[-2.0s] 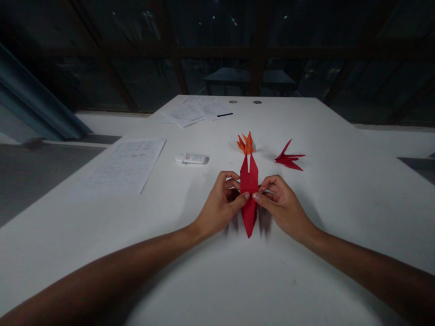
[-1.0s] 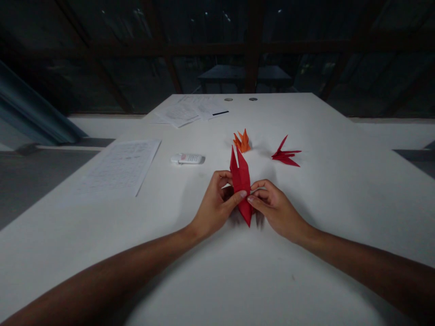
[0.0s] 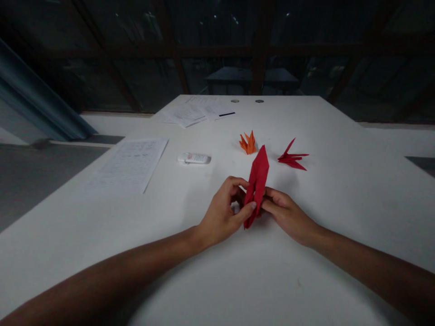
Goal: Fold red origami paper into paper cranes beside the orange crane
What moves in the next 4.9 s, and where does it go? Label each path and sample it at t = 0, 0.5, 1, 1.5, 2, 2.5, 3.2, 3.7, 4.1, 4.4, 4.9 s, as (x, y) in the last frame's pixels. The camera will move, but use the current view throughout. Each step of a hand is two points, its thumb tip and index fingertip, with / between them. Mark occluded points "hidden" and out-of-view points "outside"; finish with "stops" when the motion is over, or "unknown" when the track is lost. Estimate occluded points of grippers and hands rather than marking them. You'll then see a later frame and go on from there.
partly folded red origami paper: (257, 187) (256, 184) (259, 194) (256, 201) (256, 204) (256, 204) (257, 197) (259, 187) (257, 182) (255, 186) (253, 189)
left hand: (254, 205)/(250, 190) (247, 201)/(251, 197) (253, 204)/(253, 199) (254, 201)/(249, 186) (255, 202)/(250, 187) (252, 198)/(250, 187) (258, 208)/(253, 182) (260, 213)/(255, 206) (256, 203)/(251, 199) (251, 193)/(247, 195) (253, 192)/(247, 189)
right hand: (255, 202)/(251, 200) (264, 191)/(264, 192) (262, 192)/(263, 204) (261, 194)/(265, 208) (261, 194)/(268, 208) (258, 202)/(255, 202) (258, 198)/(258, 200) (265, 189)/(265, 201) (265, 192)/(260, 203) (264, 195)/(260, 192) (262, 189)/(261, 195)

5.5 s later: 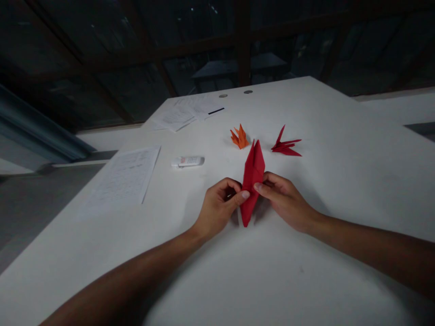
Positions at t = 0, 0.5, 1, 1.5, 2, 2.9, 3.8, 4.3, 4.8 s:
left hand: (249, 193)/(240, 195) (247, 192)/(239, 191) (242, 186)/(238, 186) (244, 188)/(240, 186) (251, 197)/(242, 189) (249, 195)/(239, 177) (248, 194)/(240, 184) (250, 195)/(242, 179) (248, 190)/(248, 179)
right hand: (255, 186)/(254, 188) (254, 188)/(258, 183) (249, 196)/(248, 194) (246, 203)/(251, 201) (250, 193)/(254, 198) (252, 189)/(257, 185) (257, 181)/(259, 185) (253, 185)/(253, 178) (253, 185)/(260, 195)

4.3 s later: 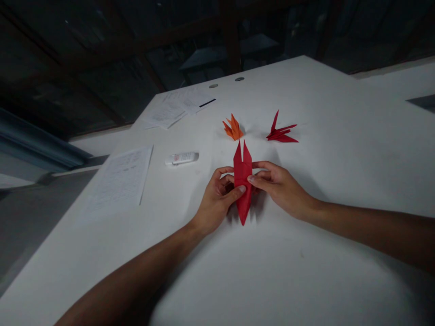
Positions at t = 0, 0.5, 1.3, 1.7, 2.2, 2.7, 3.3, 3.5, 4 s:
partly folded red origami paper: (243, 182) (244, 182) (247, 201) (245, 200) (240, 200) (244, 191) (243, 193) (243, 196) (245, 193)
left hand: (245, 187)/(237, 171) (242, 183)/(242, 170) (241, 184)/(238, 186) (239, 179)/(238, 185) (241, 182)/(238, 179) (245, 189)/(241, 195) (241, 181)/(245, 193) (240, 181)/(244, 195) (244, 186)/(244, 196)
right hand: (248, 177)/(247, 170) (247, 176)/(255, 186) (249, 181)/(262, 192) (248, 182)/(256, 197) (244, 194)/(247, 203) (247, 186)/(250, 195) (246, 187)/(251, 198) (246, 186)/(257, 198) (250, 180)/(258, 194)

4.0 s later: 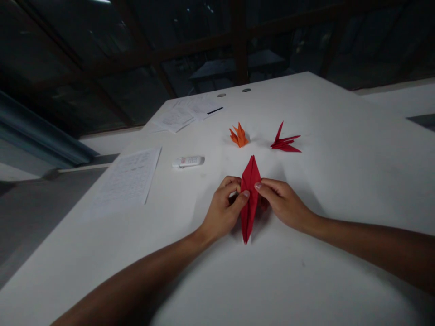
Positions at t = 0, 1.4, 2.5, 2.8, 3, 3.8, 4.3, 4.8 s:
partly folded red origami paper: (249, 198) (248, 201) (253, 214) (251, 217) (249, 215) (258, 216) (251, 200) (252, 199)
left hand: (248, 191)/(248, 201) (245, 192)/(242, 173) (244, 188)/(241, 196) (244, 186)/(242, 197) (242, 185)/(242, 194) (236, 180)/(239, 186) (243, 186)/(237, 175) (246, 188)/(240, 177)
right hand: (254, 186)/(262, 200) (253, 187)/(257, 199) (252, 186)/(259, 202) (251, 188)/(262, 203) (251, 189)/(262, 203) (251, 191)/(260, 203) (252, 186)/(252, 174) (253, 186)/(255, 178)

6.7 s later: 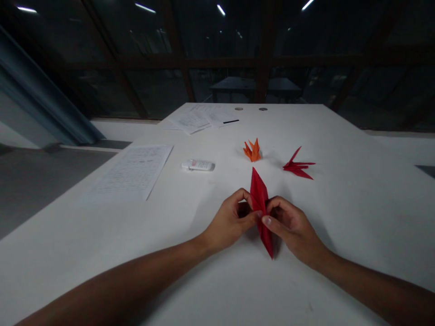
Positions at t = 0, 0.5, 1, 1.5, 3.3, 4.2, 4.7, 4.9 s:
partly folded red origami paper: (262, 213) (262, 212) (262, 212) (262, 206) (255, 247) (262, 226) (263, 214) (264, 208)
left hand: (266, 216)/(255, 210) (261, 205)/(252, 193) (255, 202)/(254, 194) (260, 208)/(253, 201) (252, 224)/(256, 220) (259, 233)/(262, 229) (263, 208)/(258, 194) (259, 207)/(256, 184)
right hand: (263, 214)/(266, 215) (266, 208)/(269, 207) (268, 206)/(269, 204) (271, 206)/(269, 205) (279, 243)/(278, 242) (271, 236)/(267, 233) (268, 205)/(274, 196) (269, 203)/(279, 202)

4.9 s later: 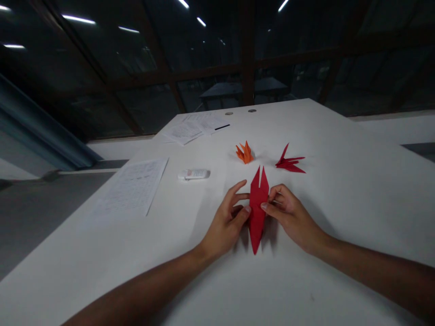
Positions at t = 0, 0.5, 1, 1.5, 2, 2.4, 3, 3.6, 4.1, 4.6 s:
partly folded red origami paper: (258, 208) (258, 207) (258, 210) (260, 219) (260, 224) (259, 229) (262, 230) (259, 214) (258, 205) (262, 222)
left hand: (253, 208)/(248, 185) (249, 208)/(252, 195) (254, 208)/(252, 208) (254, 211)/(248, 186) (258, 216)/(253, 189) (255, 208)/(253, 190) (256, 210)/(261, 203) (252, 215)/(256, 198) (253, 220)/(254, 213) (256, 216)/(248, 199)
right hand: (262, 203)/(272, 201) (266, 203)/(257, 192) (263, 205)/(262, 206) (262, 207)/(266, 201) (263, 203)/(258, 192) (263, 206)/(259, 189) (266, 207)/(263, 203) (263, 215)/(259, 196) (264, 220)/(256, 206) (260, 210)/(254, 203)

